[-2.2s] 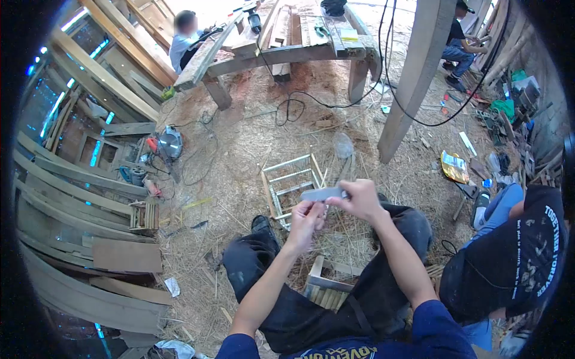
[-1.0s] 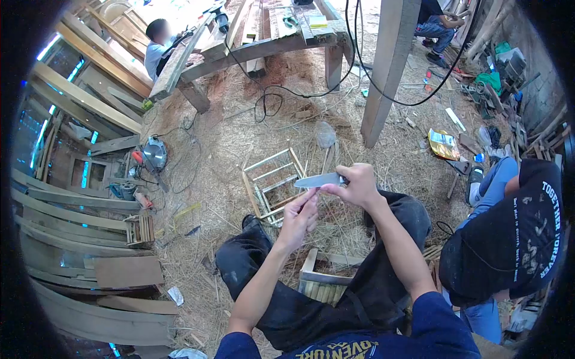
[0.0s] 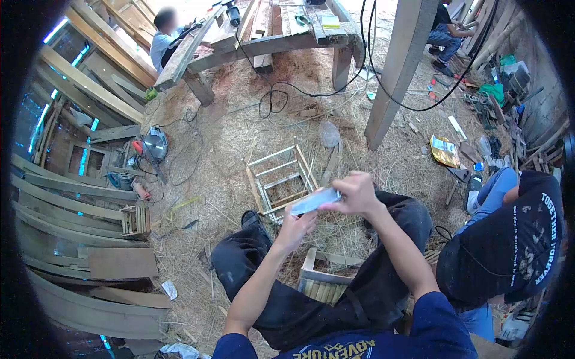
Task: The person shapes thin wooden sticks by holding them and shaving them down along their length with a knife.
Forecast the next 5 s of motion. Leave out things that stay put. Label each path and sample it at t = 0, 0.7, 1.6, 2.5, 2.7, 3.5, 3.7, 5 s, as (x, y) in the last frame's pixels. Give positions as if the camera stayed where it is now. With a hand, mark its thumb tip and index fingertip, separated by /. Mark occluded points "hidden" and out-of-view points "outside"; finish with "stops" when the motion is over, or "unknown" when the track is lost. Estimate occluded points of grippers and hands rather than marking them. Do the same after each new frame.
knife with steel blade: (323, 197) (344, 174) (367, 154) (322, 195) (319, 197) (338, 159) (338, 184) (317, 195)
left hand: (318, 205)/(321, 190) (323, 207)/(327, 196) (327, 202)/(332, 190) (319, 194)/(324, 186) (318, 197)/(323, 186) (315, 201)/(321, 191) (307, 198)/(313, 189) (315, 199)/(321, 185)
right hand: (321, 207)/(341, 194) (336, 183)/(355, 174) (348, 163)/(345, 164) (320, 204)/(325, 191) (317, 209)/(326, 192) (338, 167)/(352, 166) (333, 192)/(348, 181) (316, 207)/(329, 189)

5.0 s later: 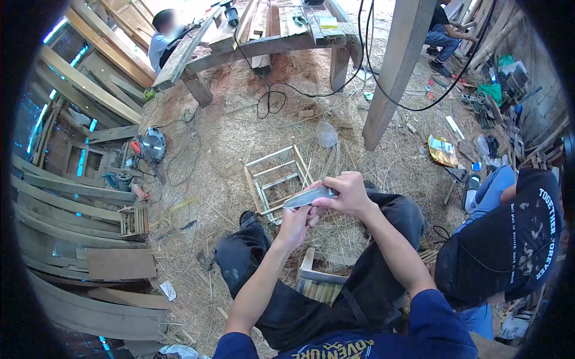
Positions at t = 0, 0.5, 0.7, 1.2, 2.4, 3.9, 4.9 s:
knife with steel blade: (315, 194) (328, 186) (315, 188) (324, 188) (327, 192) (337, 171) (337, 175)
left hand: (313, 198)/(319, 185) (315, 193)/(322, 185) (318, 192)/(322, 184) (315, 201)/(318, 189) (328, 195)/(330, 186) (321, 198)/(325, 187) (323, 198)/(327, 187)
right hand: (314, 206)/(327, 188) (328, 194)/(343, 181) (314, 199)/(326, 183) (323, 195)/(339, 185) (327, 202)/(343, 191) (331, 185)/(350, 179) (333, 184)/(353, 180)

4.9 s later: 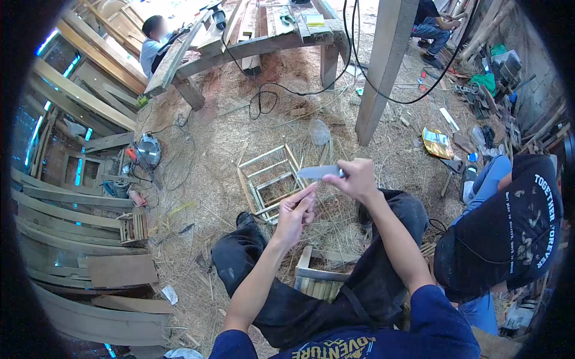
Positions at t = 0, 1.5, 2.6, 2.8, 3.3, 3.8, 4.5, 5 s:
knife with steel blade: (326, 171) (321, 178) (315, 189) (320, 175) (319, 181) (329, 154) (312, 182) (317, 188)
right hand: (321, 181)/(342, 177) (317, 191)/(340, 182) (313, 198)/(335, 187) (315, 186)/(338, 179) (316, 190)/(337, 181) (328, 160)/(345, 168) (311, 193)/(326, 180) (314, 201)/(337, 187)

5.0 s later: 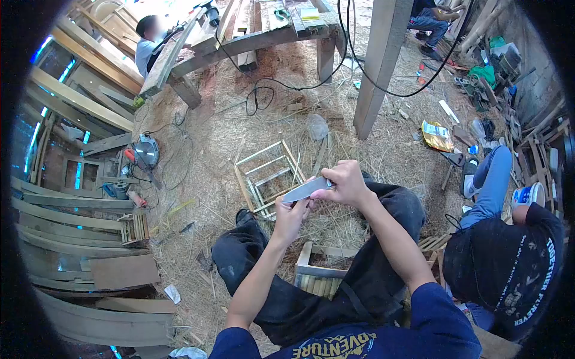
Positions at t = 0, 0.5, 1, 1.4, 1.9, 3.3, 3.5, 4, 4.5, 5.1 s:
knife with steel blade: (314, 186) (318, 185) (323, 166) (299, 184) (313, 164) (305, 186) (331, 144) (305, 183) (305, 189) (334, 146)
thin wooden stick: (292, 194) (289, 193) (287, 192) (282, 192) (276, 191) hidden (299, 198) (287, 197) (289, 196) (291, 194)
left hand: (309, 193)/(312, 179) (309, 194)/(313, 182) (293, 191)/(296, 177) (298, 191)/(298, 172) (283, 188)/(285, 176) (302, 193)/(305, 179) (307, 198)/(311, 185) (299, 185)/(302, 172) (304, 194)/(308, 176) (297, 192)/(301, 179)
right hand: (310, 200)/(334, 184) (314, 197)/(339, 181) (319, 175)/(341, 169) (296, 197)/(315, 182) (309, 173)/(330, 169) (303, 193)/(324, 179) (327, 156)/(347, 160) (303, 193)/(322, 182) (305, 201)/(321, 183) (331, 153)/(351, 158)

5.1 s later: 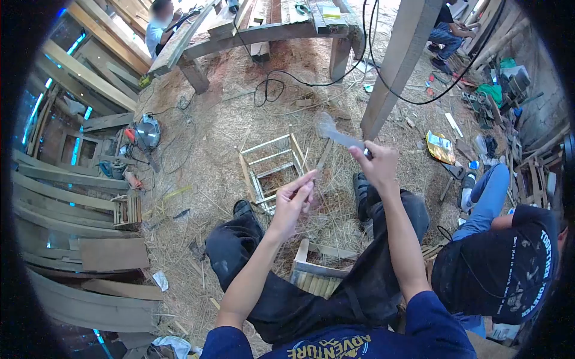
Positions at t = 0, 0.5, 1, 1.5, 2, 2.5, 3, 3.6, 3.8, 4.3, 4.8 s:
knife with steel blade: (350, 143) (336, 156) (340, 136) (351, 133) (332, 146) (321, 153) (316, 168) (311, 185) (319, 175) (307, 191) (308, 189)
thin wooden stick: (304, 187) (307, 176) (318, 177) (306, 216) (307, 177) (303, 167) (271, 99) (324, 142) (322, 129) (326, 147) (334, 121)
left hand: (310, 185)/(315, 172) (310, 176)/(313, 164) (317, 179)/(320, 166) (318, 188)/(324, 176) (292, 170)/(300, 161) (304, 170)/(307, 168) (305, 170)/(308, 172) (312, 186)/(317, 182) (321, 193)/(323, 193) (310, 192)/(315, 186) (309, 194)/(315, 182)
right hand: (348, 149)/(365, 157) (319, 163)/(318, 162) (327, 157)/(324, 157) (336, 151)/(335, 152) (321, 168)/(321, 172) (313, 171)/(310, 178) (327, 156)/(319, 165) (315, 194)/(321, 180) (319, 183)/(327, 168) (310, 199)/(313, 179) (311, 197)/(310, 175)

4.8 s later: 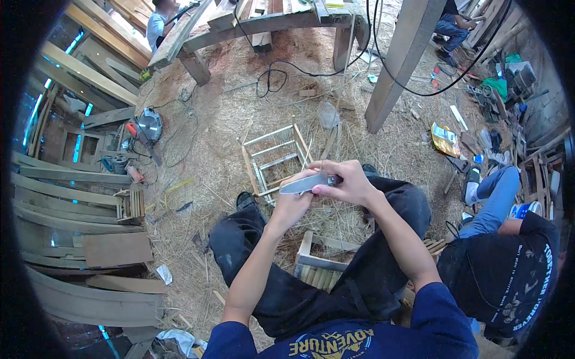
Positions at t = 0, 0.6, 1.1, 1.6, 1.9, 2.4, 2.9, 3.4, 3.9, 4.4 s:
knife with steel blade: (312, 182) (317, 186) (321, 178) (338, 150) (341, 148) (333, 155) (329, 157) (322, 160) (315, 171) (314, 172)
thin wooden stick: (339, 112) (336, 135) (341, 135) (348, 124) (349, 122) (352, 126) (352, 114) (342, 103) (340, 123) (345, 110)
left hand: (313, 188)/(319, 175) (317, 188)/(323, 176) (320, 185)/(328, 182) (324, 192)/(329, 191) (322, 193)/(327, 193) (325, 197)/(331, 183) (331, 188)/(338, 176) (328, 176)/(336, 172) (315, 173)/(320, 159) (316, 173)/(319, 162)
right hand: (314, 191)/(313, 168) (320, 196)/(321, 170) (326, 185)/(330, 165) (338, 164)/(343, 145) (345, 159)/(351, 142) (339, 165)/(344, 145) (333, 167)/(339, 147) (327, 171)/(330, 147) (318, 182)/(322, 160) (320, 184)/(324, 161)

